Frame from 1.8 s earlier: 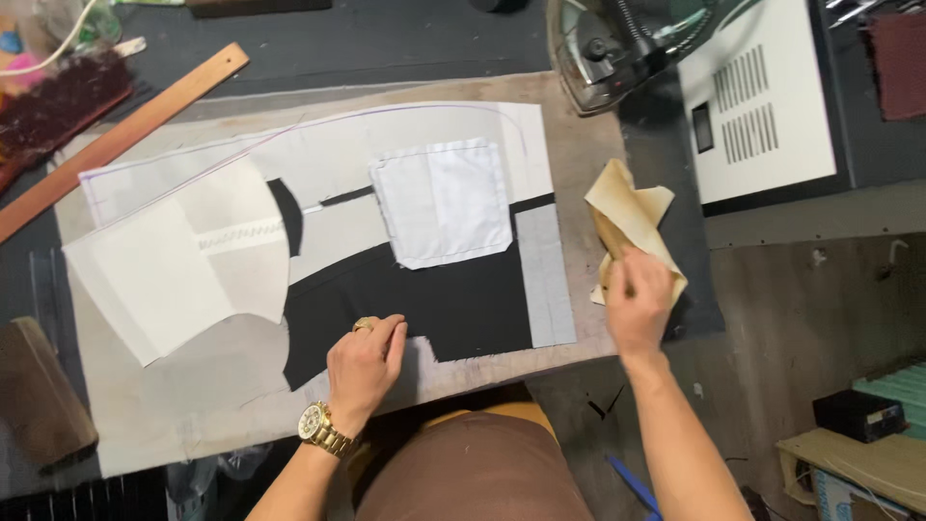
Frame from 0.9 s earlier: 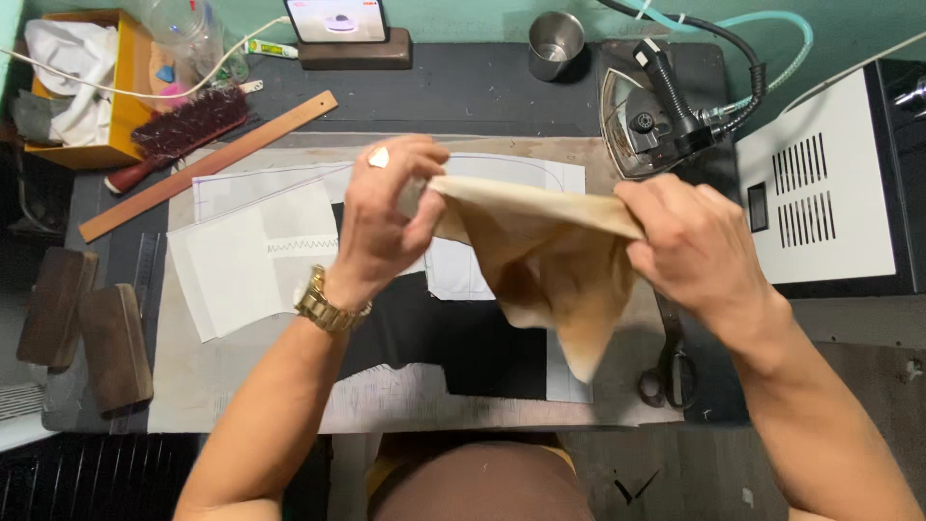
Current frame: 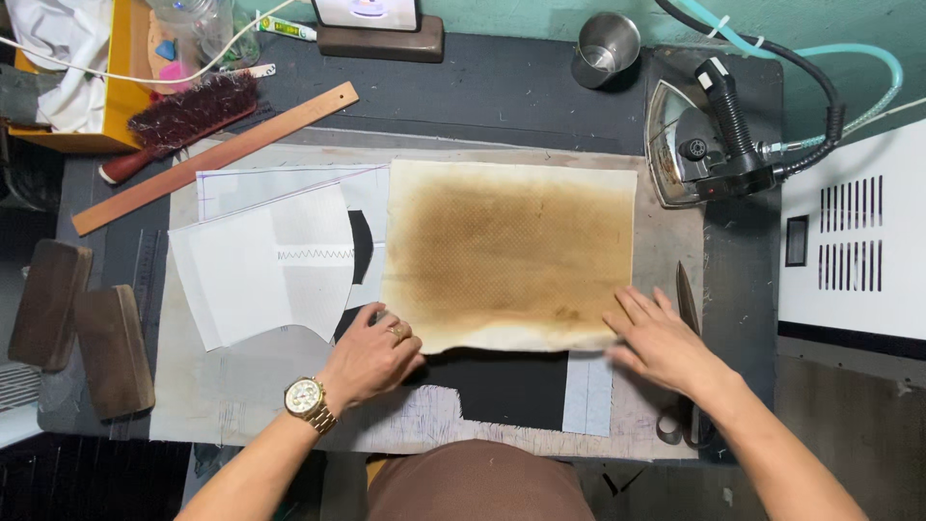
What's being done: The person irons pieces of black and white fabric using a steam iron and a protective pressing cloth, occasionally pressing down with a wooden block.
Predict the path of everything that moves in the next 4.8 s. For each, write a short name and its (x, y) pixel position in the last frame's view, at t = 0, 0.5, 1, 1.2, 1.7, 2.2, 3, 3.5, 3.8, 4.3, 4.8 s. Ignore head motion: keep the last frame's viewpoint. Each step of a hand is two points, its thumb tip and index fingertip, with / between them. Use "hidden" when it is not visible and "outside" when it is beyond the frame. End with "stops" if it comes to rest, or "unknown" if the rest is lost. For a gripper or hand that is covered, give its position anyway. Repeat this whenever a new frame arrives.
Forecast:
steam iron with black handle: (706, 142) (706, 142) (702, 139) (697, 142) (686, 196) (478, 267) (476, 287) (472, 255) (471, 239) (474, 233) (470, 285)
dark wooden block: (114, 352) (114, 352) (114, 352) (114, 352) (108, 335) (272, 271) stops
left hand: (423, 350)/(415, 342) (485, 254)/(471, 212) (485, 255)/(470, 212) (388, 278)/(363, 244) (142, 333)/(85, 323) (285, 292)/(265, 264) stops
right hand: (606, 361)/(602, 316) (504, 263)/(521, 231) (700, 151)/(735, 113) (698, 182)/(716, 110) (681, 176)/(707, 164) (438, 231)/(482, 248) (449, 248)/(482, 274) (445, 213)/(482, 238) (445, 197)/(482, 222) (445, 186)/(480, 210) (445, 247)/(477, 273)

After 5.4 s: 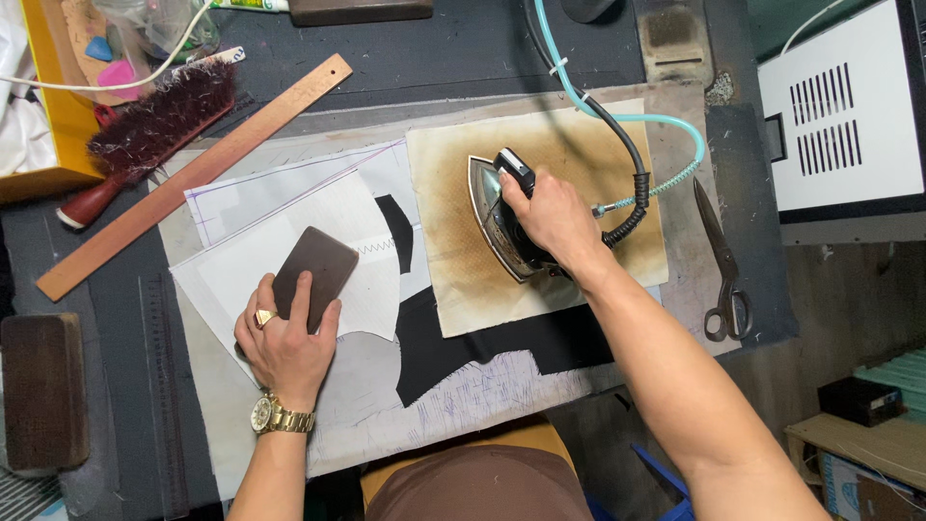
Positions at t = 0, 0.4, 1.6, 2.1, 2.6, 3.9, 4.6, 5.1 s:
steam iron with black handle: (518, 217) (517, 199) (522, 212) (518, 213) (521, 236) (528, 243) (538, 194) (683, 115)
dark wooden block: (310, 281) (309, 281) (310, 280) (310, 281) (312, 280) (314, 279) (342, 285) (503, 211)
left hand: (336, 299)/(308, 277) (336, 299)/(309, 277) (336, 298)/(309, 277) (336, 298)/(310, 277) (338, 299)/(310, 277) (340, 298)/(312, 274) (385, 302)/(351, 277) (533, 220)/(504, 200)
right hand: (503, 177)/(534, 199) (501, 157)/(529, 181) (506, 169)/(530, 197) (505, 164)/(523, 192) (507, 192)/(527, 219) (516, 201)/(534, 227) (515, 157)/(537, 175) (669, 70)/(678, 95)

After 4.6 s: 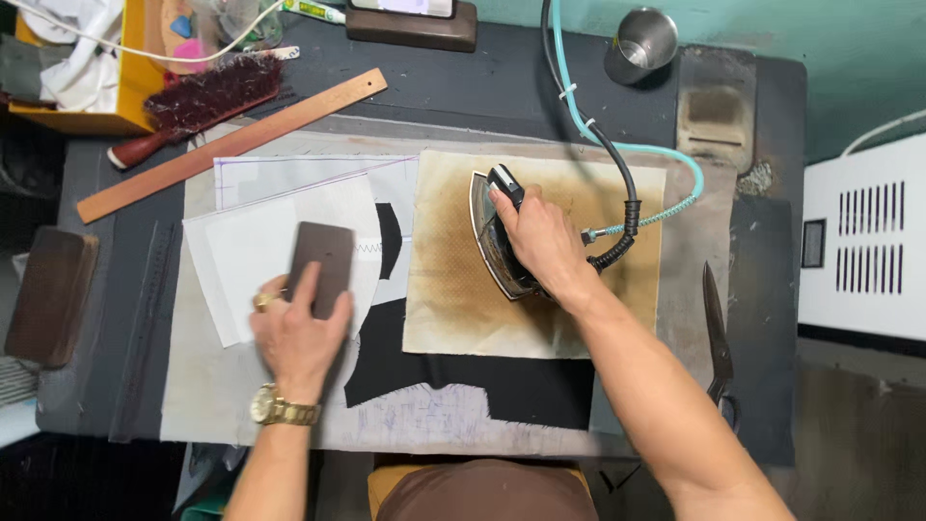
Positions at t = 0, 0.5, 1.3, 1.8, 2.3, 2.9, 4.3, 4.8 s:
steam iron with black handle: (518, 234) (694, 193) (667, 241) (541, 277) (458, 243) (328, 199) (188, 179) (238, 134)
dark wooden block: (320, 274) (492, 244) (484, 260) stops
dark wooden block: (51, 297) (51, 297) (51, 297) (51, 297) (51, 297) (51, 297) (53, 288) (235, 225)
left hand: (353, 300)/(326, 268) (519, 260)/(493, 233) (336, 297)/(325, 277) (345, 224)/(328, 180) (186, 177)/(199, 162) (176, 198)/(152, 167) (71, 299)/(11, 273) (234, 249)/(217, 213)
right hand: (499, 194)/(525, 217) (683, 146)/(694, 173) (664, 199)/(692, 239) (558, 234)/(571, 282) (463, 224)/(481, 247) (304, 189)/(343, 191) (140, 186)/(202, 168) (190, 119)/(262, 115)

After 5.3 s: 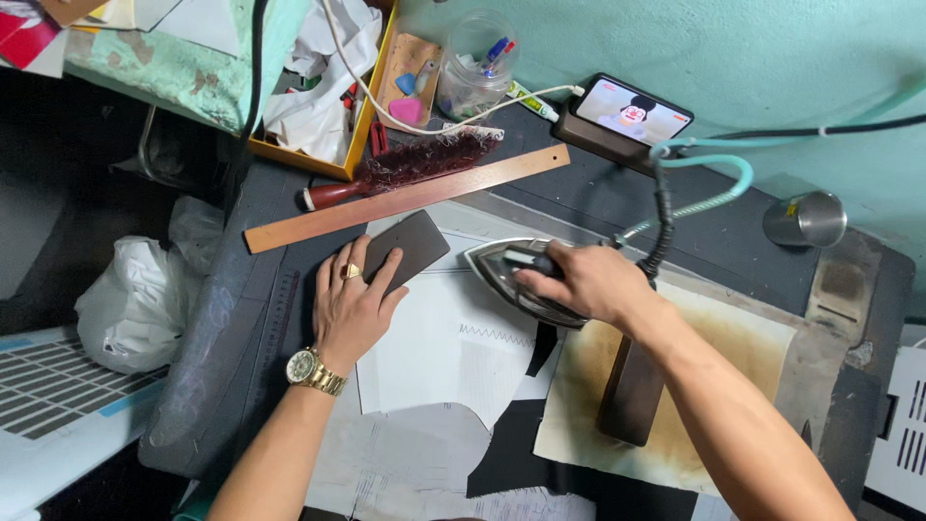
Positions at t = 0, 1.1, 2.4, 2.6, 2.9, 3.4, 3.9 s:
steam iron with black handle: (535, 281) (512, 261) (616, 284) (592, 283) (574, 266) (577, 260) (605, 245)
dark wooden block: (396, 256) (386, 279) (467, 262) (418, 268) (414, 270) (412, 270) (435, 263)
left hand: (407, 285)/(396, 252) (403, 307)/(389, 275) (471, 291)/(470, 260) (430, 294)/(422, 263) (426, 299)/(415, 269) (426, 298)/(415, 267) (446, 298)/(443, 265)
right hand: (520, 279)/(554, 277) (486, 266)/(516, 250) (607, 271)/(635, 283) (580, 286)/(614, 284) (552, 272)/(586, 268) (554, 259)/(587, 258) (589, 227)/(613, 241)

